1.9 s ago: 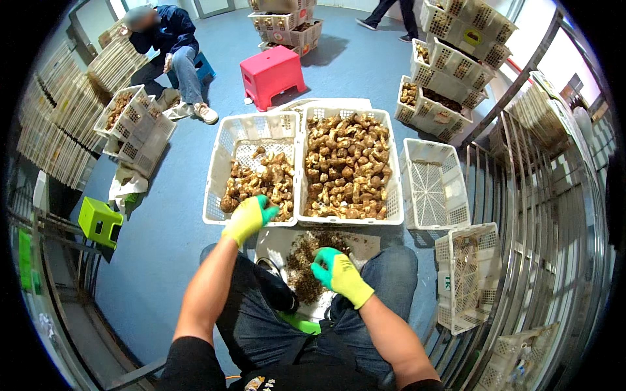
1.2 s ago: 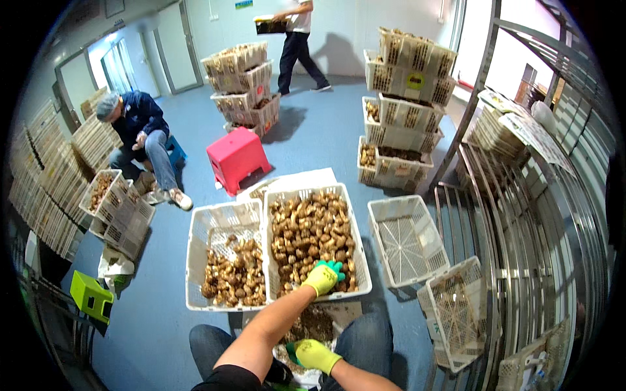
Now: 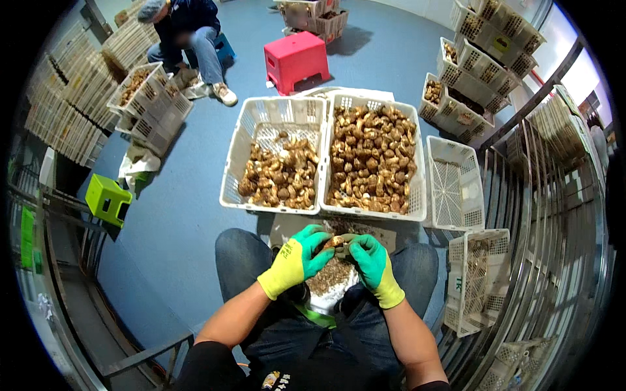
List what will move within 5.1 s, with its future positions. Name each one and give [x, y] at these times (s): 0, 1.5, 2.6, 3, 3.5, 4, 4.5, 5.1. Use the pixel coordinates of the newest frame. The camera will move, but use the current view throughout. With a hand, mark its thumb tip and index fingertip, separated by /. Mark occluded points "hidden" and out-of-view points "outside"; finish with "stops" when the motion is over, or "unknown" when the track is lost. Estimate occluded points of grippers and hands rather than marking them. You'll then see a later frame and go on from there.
brown mushroom with pale stem: [334, 241] [340, 246] stops
left hand: [331, 252]/[330, 236] [332, 254]/[335, 238] [332, 252]/[335, 243] [329, 255]/[334, 246] stops

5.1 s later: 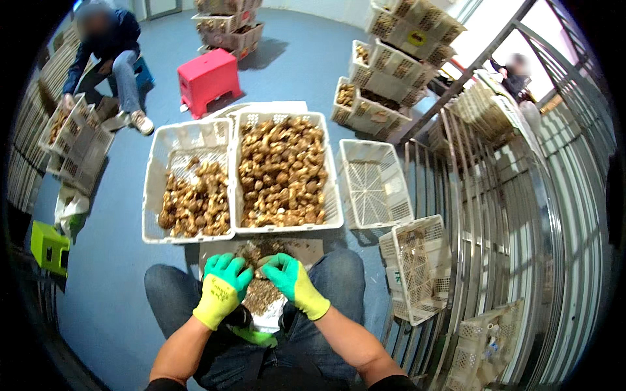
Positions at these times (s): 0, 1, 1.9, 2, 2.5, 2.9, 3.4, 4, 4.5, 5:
brown mushroom with pale stem: [256, 273] [251, 271] [245, 264] [245, 265] [252, 272] stops

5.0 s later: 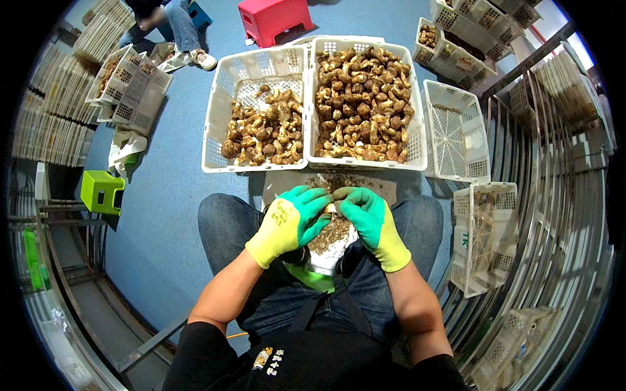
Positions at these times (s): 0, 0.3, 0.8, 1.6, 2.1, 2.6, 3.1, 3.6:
left hand: [327, 221]/[330, 198] [328, 221]/[331, 199] [325, 217]/[325, 213] [326, 219]/[323, 215] [327, 221]/[323, 213] [326, 215]/[324, 219] stops

